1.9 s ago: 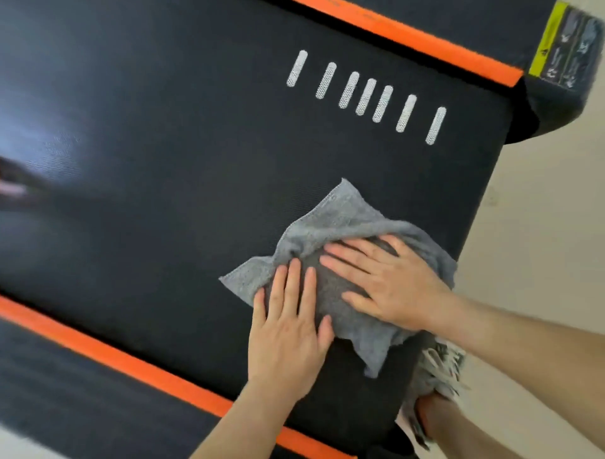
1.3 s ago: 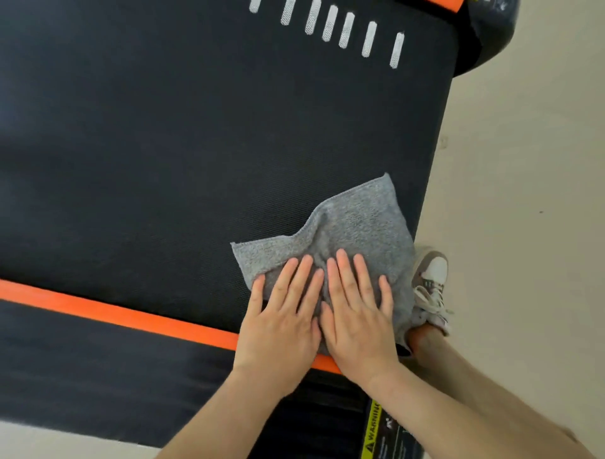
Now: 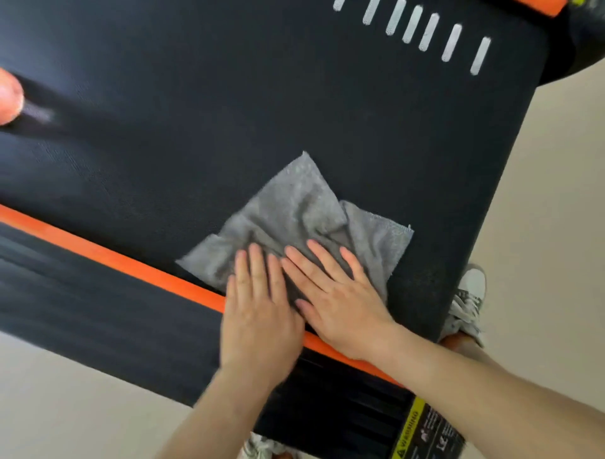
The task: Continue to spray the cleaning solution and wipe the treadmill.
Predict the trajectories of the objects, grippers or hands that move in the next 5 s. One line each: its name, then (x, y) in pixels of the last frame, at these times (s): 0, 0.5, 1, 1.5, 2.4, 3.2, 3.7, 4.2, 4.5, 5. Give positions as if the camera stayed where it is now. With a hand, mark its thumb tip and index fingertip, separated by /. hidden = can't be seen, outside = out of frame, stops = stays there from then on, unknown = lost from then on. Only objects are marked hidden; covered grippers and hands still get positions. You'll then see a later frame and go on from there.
gray cleaning cloth: (298, 238) (375, 255) (214, 189) (177, 150) (332, 239) (437, 243) (429, 213) (466, 70) (472, 63) (484, 68)
clear spray bottle with orange trigger: (6, 95) (6, 95) (6, 95) outside (191, 159) (458, 149) (457, 127) (580, 8) outside outside
left hand: (287, 307)/(261, 265) (360, 305)/(341, 262) (138, 219)/(122, 185) outside (246, 178)/(216, 149) (448, 172)/(447, 141) (441, 166)/(451, 108) (512, 103)/(525, 9) (514, 52)/(510, 12) unknown
right hand: (300, 299)/(287, 257) (369, 290)/(371, 246) (177, 240)/(164, 205) (144, 182)/(136, 150) (312, 283)/(291, 250) (410, 263)/(435, 233) (422, 222)/(417, 190) (465, 58)/(465, 28) (479, 55)/(475, 31) (503, 91)/(484, 80)

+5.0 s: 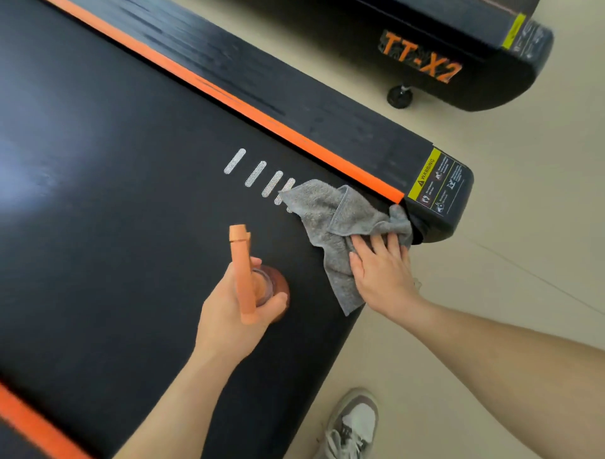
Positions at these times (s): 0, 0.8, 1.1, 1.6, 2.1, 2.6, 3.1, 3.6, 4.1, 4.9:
gray cleaning cloth: (345, 230) (271, 371) (457, 451) outside outside outside outside outside outside outside
clear spray bottle with orange trigger: (262, 284) outside (337, 445) outside outside outside outside outside outside outside
right hand: (353, 254)/(352, 237) (299, 350)/(272, 345) outside/(318, 264) outside outside outside outside outside outside outside

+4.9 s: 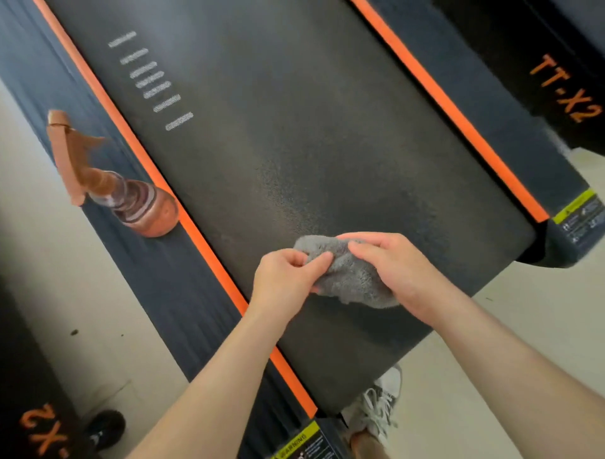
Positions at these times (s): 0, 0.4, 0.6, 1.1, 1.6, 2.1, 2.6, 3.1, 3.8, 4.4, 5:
gray cleaning cloth: (345, 273) (442, 227) (482, 267) (406, 292) (399, 254) (320, 284) (301, 274) (404, 253) (483, 251) (486, 262) (374, 348)
left hand: (330, 252)/(311, 278) (509, 244)/(527, 239) (528, 280)/(572, 258) (346, 340)/(340, 295) (350, 287)/(346, 256) (324, 289)/(304, 260) (310, 273)/(298, 251) (362, 246)/(353, 244) (448, 255)/(433, 237) (433, 272)/(420, 266) (418, 331)/(416, 310)
right hand: (350, 247)/(331, 244) (433, 276)/(416, 282) unknown

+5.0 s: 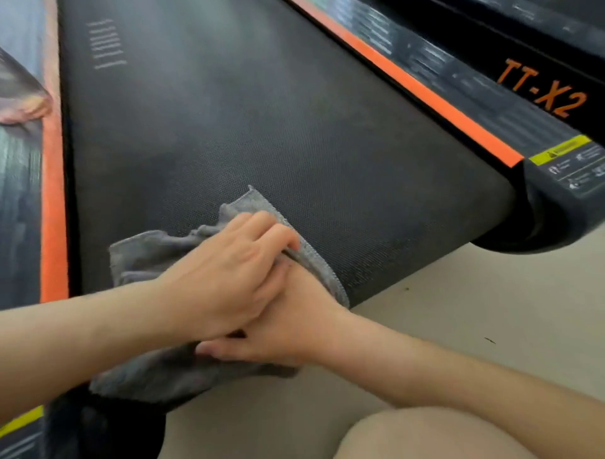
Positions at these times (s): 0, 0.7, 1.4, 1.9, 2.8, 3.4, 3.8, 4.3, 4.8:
gray cleaning cloth: (217, 293) (431, 204) (380, 137) (171, 181) (170, 198) (233, 224) (396, 196) (430, 201) (406, 173)
left hand: (288, 263)/(301, 246) (407, 225)/(395, 179) (306, 131)/(300, 116) (176, 130)/(157, 115) (178, 164)/(196, 153) (263, 189)/(262, 168) (406, 252)/(393, 211) (423, 243)/(400, 198) (328, 157)/(331, 129)
right hand: (220, 326)/(218, 252) (395, 193)/(410, 158) (354, 105)/(377, 86) (137, 191)/(131, 159) (144, 220)/(126, 187) (214, 247)/(202, 190) (395, 209)/(402, 165) (429, 199)/(443, 162) (332, 145)/(351, 109)

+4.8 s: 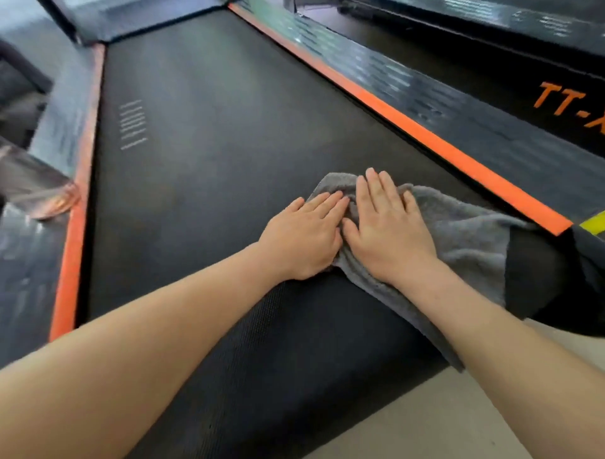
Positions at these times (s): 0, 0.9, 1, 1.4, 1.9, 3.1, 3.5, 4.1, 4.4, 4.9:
gray cleaning cloth: (421, 241) (155, 263) (137, 270) (182, 241) (219, 207) (212, 170) (184, 167) (145, 227) (153, 210) (173, 229)
clear spray bottle with orange trigger: (28, 180) (28, 180) (14, 158) (4, 188) (2, 239) (19, 154) (21, 131) outside stops
left hand: (331, 229)/(334, 195) (9, 177)/outside (6, 150)/outside outside (20, 203)/(42, 191) (20, 116)/(11, 107) (12, 88)/outside outside (104, 196)/(125, 196) (121, 204)/(137, 204)
right hand: (333, 216)/(353, 174) (89, 261)/(131, 231) (80, 274)/(116, 238) (139, 221)/(185, 196) (200, 181)/(228, 160) (189, 154)/(216, 138) (161, 153)/(180, 135) (98, 252)/(121, 231) (107, 216)/(116, 189) (138, 226)/(162, 195)

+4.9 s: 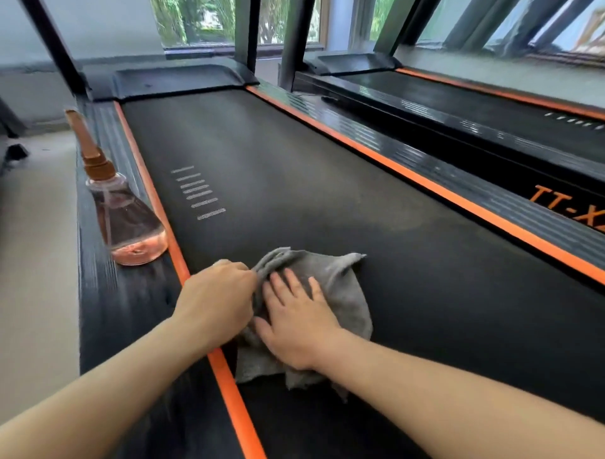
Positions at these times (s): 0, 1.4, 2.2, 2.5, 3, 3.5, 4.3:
gray cleaning cloth: (302, 312) (245, 254) (285, 282) (306, 283) (395, 230) (388, 250) (402, 367)
left hand: (250, 287)/(257, 285) (225, 225)/(227, 226) (261, 278)/(252, 269) (319, 274)/(299, 254) (400, 211)/(393, 202) (395, 242)/(387, 220) (372, 351)/(405, 354)
right hand: (262, 311)/(272, 273) (212, 254)/(208, 220) (253, 284)/(247, 248) (307, 279)/(301, 242) (401, 218)/(409, 195) (390, 246)/(392, 217) (433, 331)/(463, 350)

